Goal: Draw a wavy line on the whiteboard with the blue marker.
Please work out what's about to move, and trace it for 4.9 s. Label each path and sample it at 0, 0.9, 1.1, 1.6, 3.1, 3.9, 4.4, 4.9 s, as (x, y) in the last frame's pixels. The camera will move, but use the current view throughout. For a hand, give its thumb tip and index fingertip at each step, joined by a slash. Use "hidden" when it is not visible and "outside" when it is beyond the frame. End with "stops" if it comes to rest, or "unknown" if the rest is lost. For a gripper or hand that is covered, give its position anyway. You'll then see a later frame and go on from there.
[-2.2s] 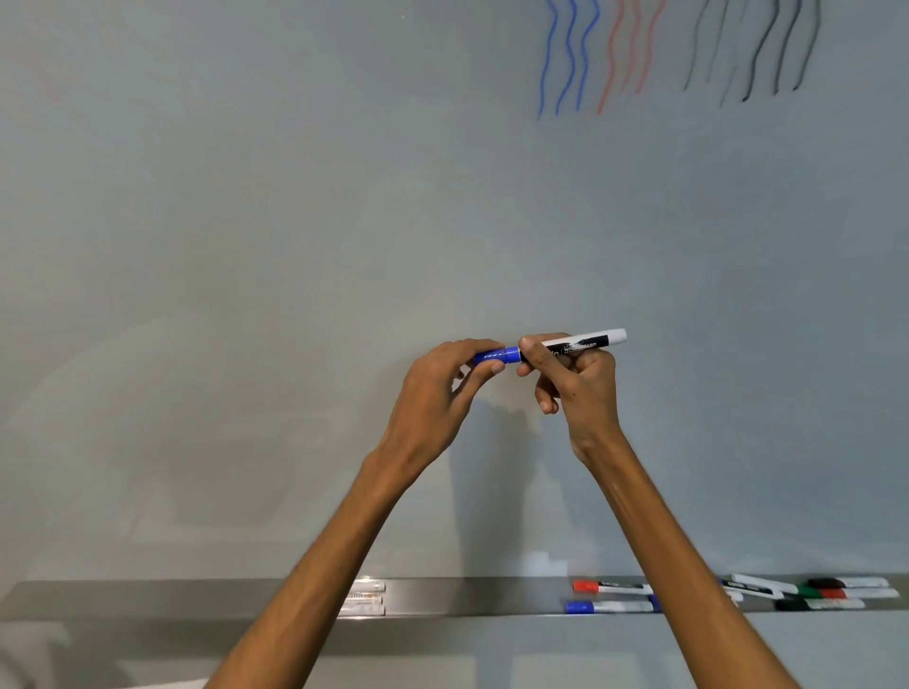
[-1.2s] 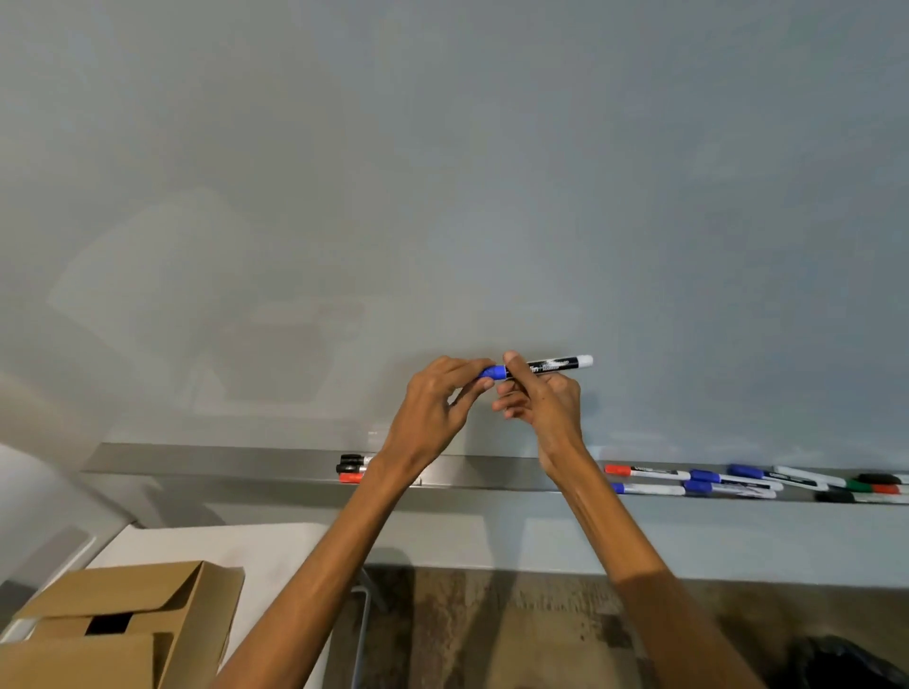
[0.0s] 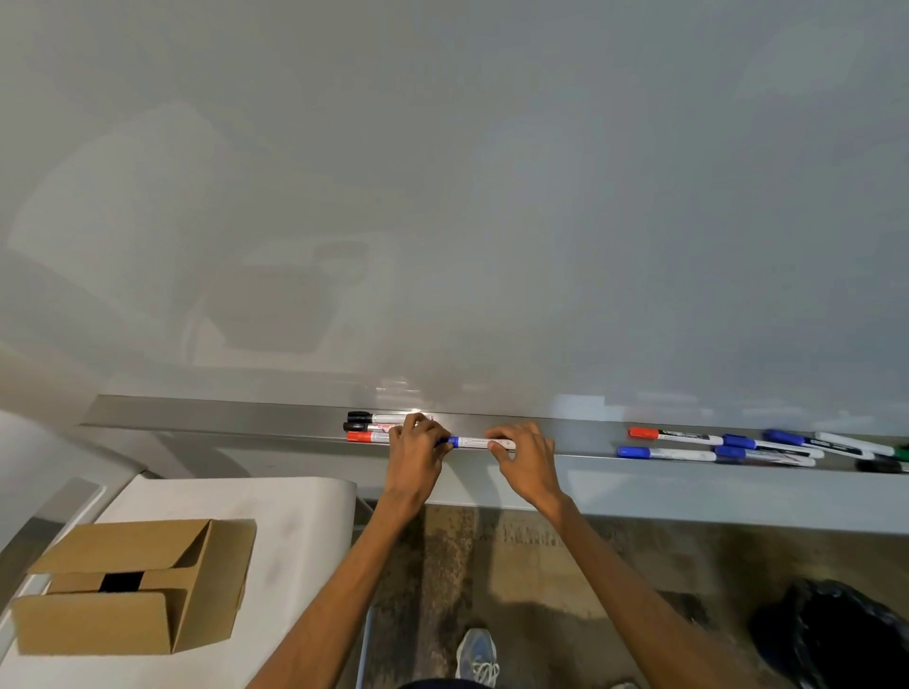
blue marker with worn white barrel: (666, 453) (666, 453) (695, 458) (684, 465) outside hidden hidden hidden
blue marker cap: (632, 452) (632, 452) (649, 453) (632, 455) (725, 224) hidden hidden hidden
left hand: (449, 443)/(448, 431) (630, 454)/(626, 433) (638, 457)/(639, 440) (620, 458)/(622, 449) (720, 218)/(715, 185) unknown
right hand: (489, 444)/(484, 437) (651, 456)/(653, 440) (654, 465)/(658, 440) (634, 462)/(630, 444) (822, 210)/(816, 180) unknown

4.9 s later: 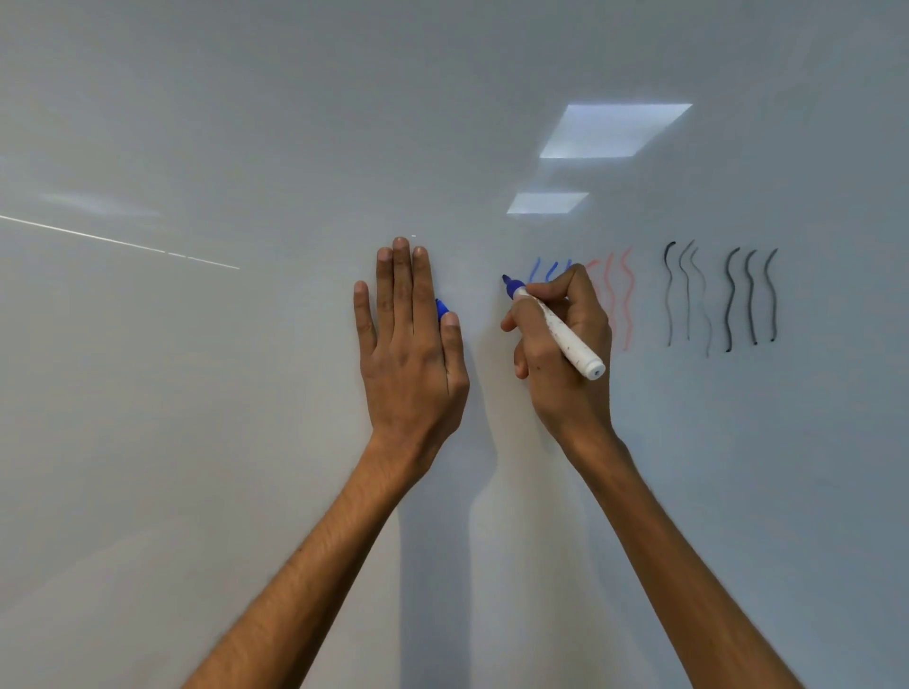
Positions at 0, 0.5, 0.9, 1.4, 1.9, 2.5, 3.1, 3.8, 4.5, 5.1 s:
blue marker with worn white barrel: (554, 328) (567, 398) (565, 424) (540, 321) (545, 406) (554, 446) (573, 442) (622, 566) (623, 583) (651, 614)
blue marker cap: (442, 308) (441, 311) (441, 315) (441, 323) (442, 325) (441, 356) (439, 390) (499, 604) (546, 625) (583, 662)
left hand: (439, 311)/(408, 252) (439, 315)/(408, 256) (437, 320)/(408, 262) (443, 324)/(409, 263) (442, 327)/(408, 267) (444, 358)/(409, 300) (441, 394)/(421, 350) (518, 634)/(508, 604) (568, 652)/(567, 645) (614, 688)/(610, 682)
right hand: (519, 293)/(530, 301) (530, 363)/(542, 378) (527, 393)/(539, 403) (500, 287)/(520, 294) (507, 371)/(529, 383) (511, 409)/(531, 422) (516, 423)/(533, 424) (594, 593)/(581, 593) (596, 611)/(584, 628) (636, 640)/(631, 678)

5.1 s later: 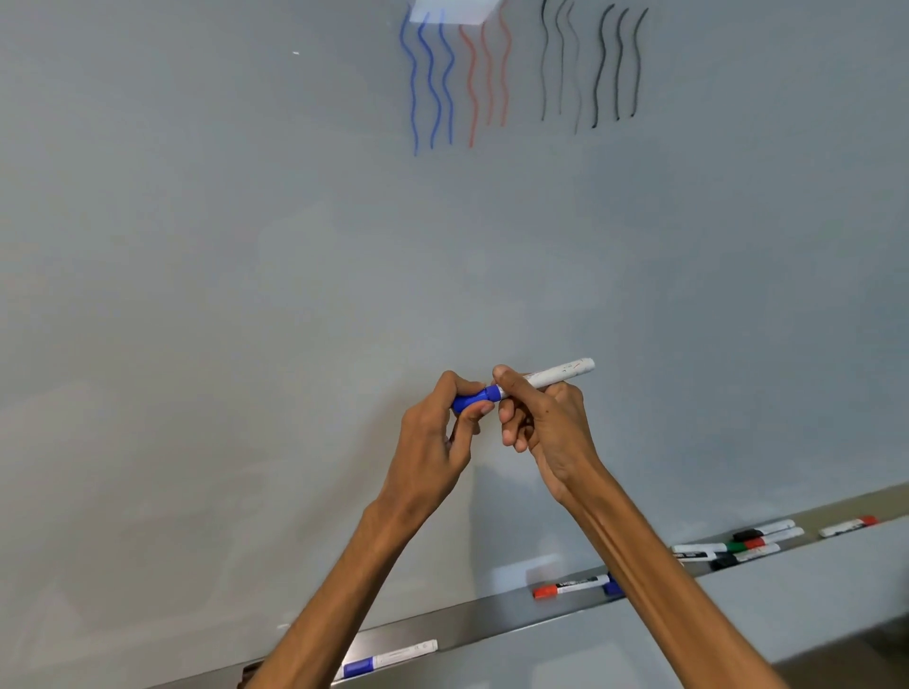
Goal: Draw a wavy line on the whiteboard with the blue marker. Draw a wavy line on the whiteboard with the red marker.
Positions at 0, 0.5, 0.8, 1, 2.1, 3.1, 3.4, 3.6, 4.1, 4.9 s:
blue marker with worn white barrel: (530, 382) (572, 411) (615, 437) (662, 475) outside outside outside outside hidden hidden
blue marker cap: (469, 402) (525, 421) (585, 446) (644, 475) (894, 678) outside outside outside hidden hidden
left hand: (483, 398)/(481, 397) (554, 423)/(547, 416) (625, 444)/(627, 434) (695, 477)/(695, 466) outside outside outside (888, 631)/(888, 613) (650, 578)/(649, 559) (541, 601)/(547, 583)
right hand: (501, 367)/(496, 391) (567, 388)/(560, 413) (652, 408)/(632, 428) (737, 445)/(716, 461) outside outside outside outside/(895, 618) (696, 573)/(686, 568) (570, 598)/(559, 582)

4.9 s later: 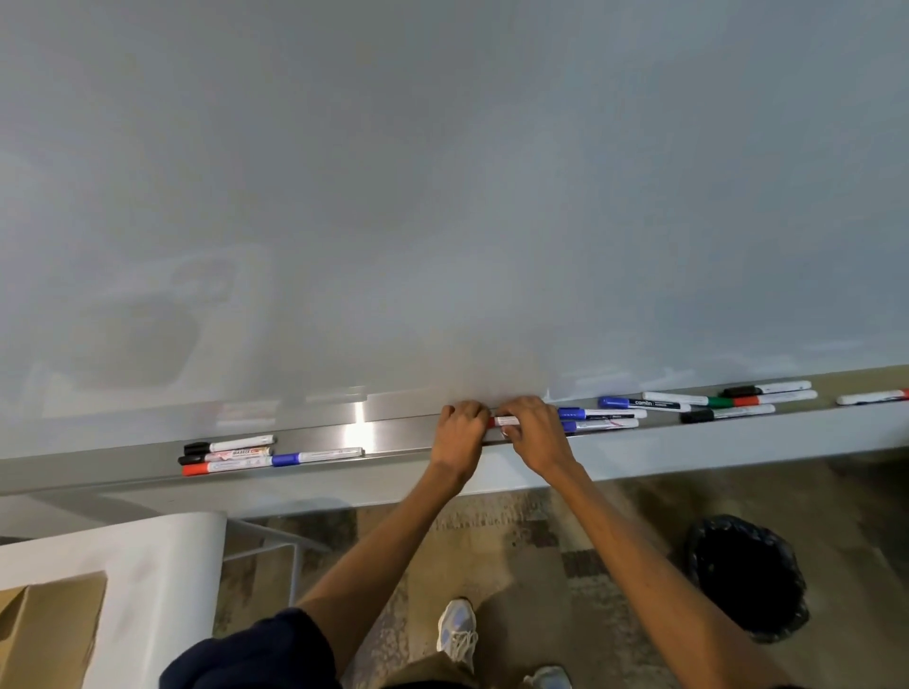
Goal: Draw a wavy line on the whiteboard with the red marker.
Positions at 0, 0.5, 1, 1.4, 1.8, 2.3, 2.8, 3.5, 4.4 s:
red marker with white barrel: (511, 422) (500, 423) (490, 449) (473, 426) (369, 252) outside hidden hidden hidden
red marker cap: (490, 422) (471, 420) (461, 447) (385, 415) (252, 269) outside hidden hidden hidden
left hand: (474, 428)/(487, 411) (456, 431)/(468, 410) (433, 447)/(454, 435) (378, 424)/(383, 413) (271, 266)/(266, 285) unknown
right hand: (507, 428)/(501, 412) (476, 426)/(475, 408) (462, 448)/(466, 432) (453, 422)/(466, 413) (356, 250)/(362, 238) unknown

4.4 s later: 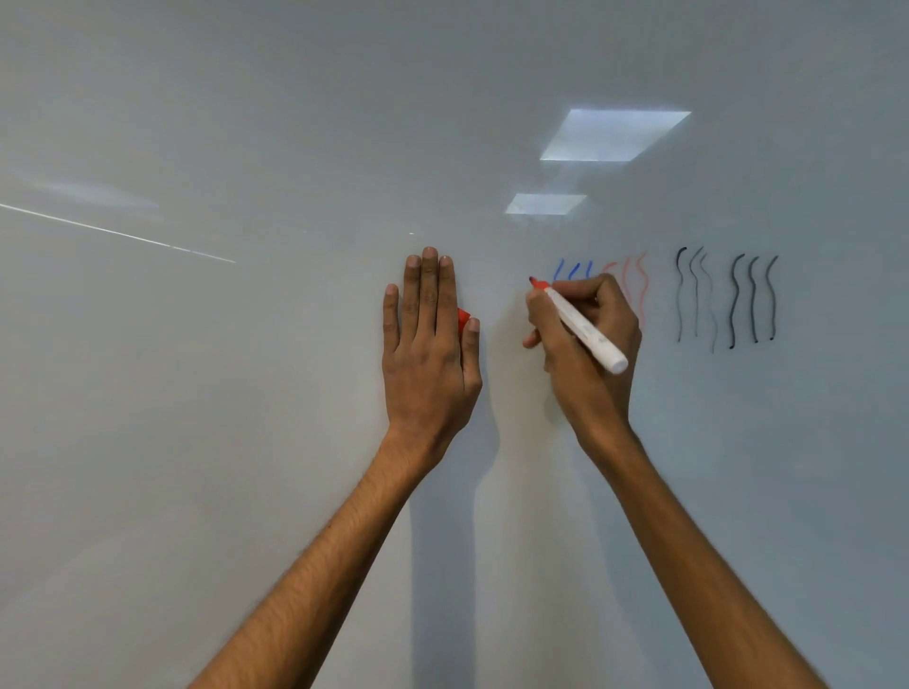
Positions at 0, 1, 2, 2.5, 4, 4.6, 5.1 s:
red marker with white barrel: (579, 325) (568, 394) (557, 406) (573, 427) (598, 571) (626, 609) (719, 673)
red marker cap: (463, 318) (461, 327) (460, 339) (452, 382) (536, 587) (567, 619) (655, 668)
left hand: (464, 315)/(434, 259) (457, 331)/(433, 275) (457, 346)/(433, 287) (450, 392)/(441, 351) (560, 649)/(568, 634) (605, 688)/(613, 665) outside
right hand: (534, 291)/(552, 293) (527, 364)/(538, 372) (518, 389)/(520, 382) (536, 422)/(544, 422) (580, 616)/(577, 645) (624, 654)/(616, 679) outside

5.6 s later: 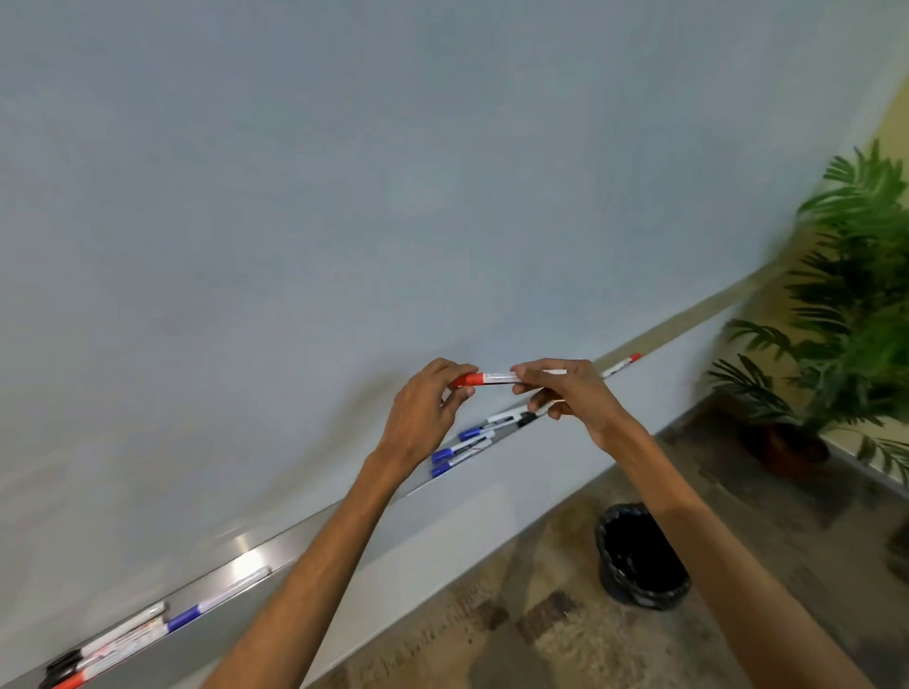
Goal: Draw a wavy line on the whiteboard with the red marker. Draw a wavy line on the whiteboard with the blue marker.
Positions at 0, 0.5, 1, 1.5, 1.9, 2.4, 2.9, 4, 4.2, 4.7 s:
red marker with white barrel: (508, 378) (595, 447) (644, 491) (659, 532) (626, 565) (626, 565) (626, 565) hidden hidden hidden
red marker cap: (467, 379) (568, 442) (622, 473) (639, 510) (628, 527) (615, 549) (615, 549) hidden hidden hidden
left hand: (470, 386)/(478, 371) (612, 435)/(617, 426) (665, 428)/(666, 421) (670, 434)/(680, 436) (659, 435)/(674, 431) (665, 431)/(675, 427) (643, 444)/(648, 433) (430, 463)/(436, 457) (438, 470)/(437, 459) (436, 470)/(435, 466)
right hand: (520, 372)/(513, 375) (655, 437)/(641, 426) (704, 444)/(691, 435) (706, 452)/(695, 443) (716, 459)/(707, 443) (700, 438)/(693, 428) (674, 452)/(664, 441) (462, 451)/(459, 445) (456, 460)/(452, 450) (450, 459)/(448, 450)

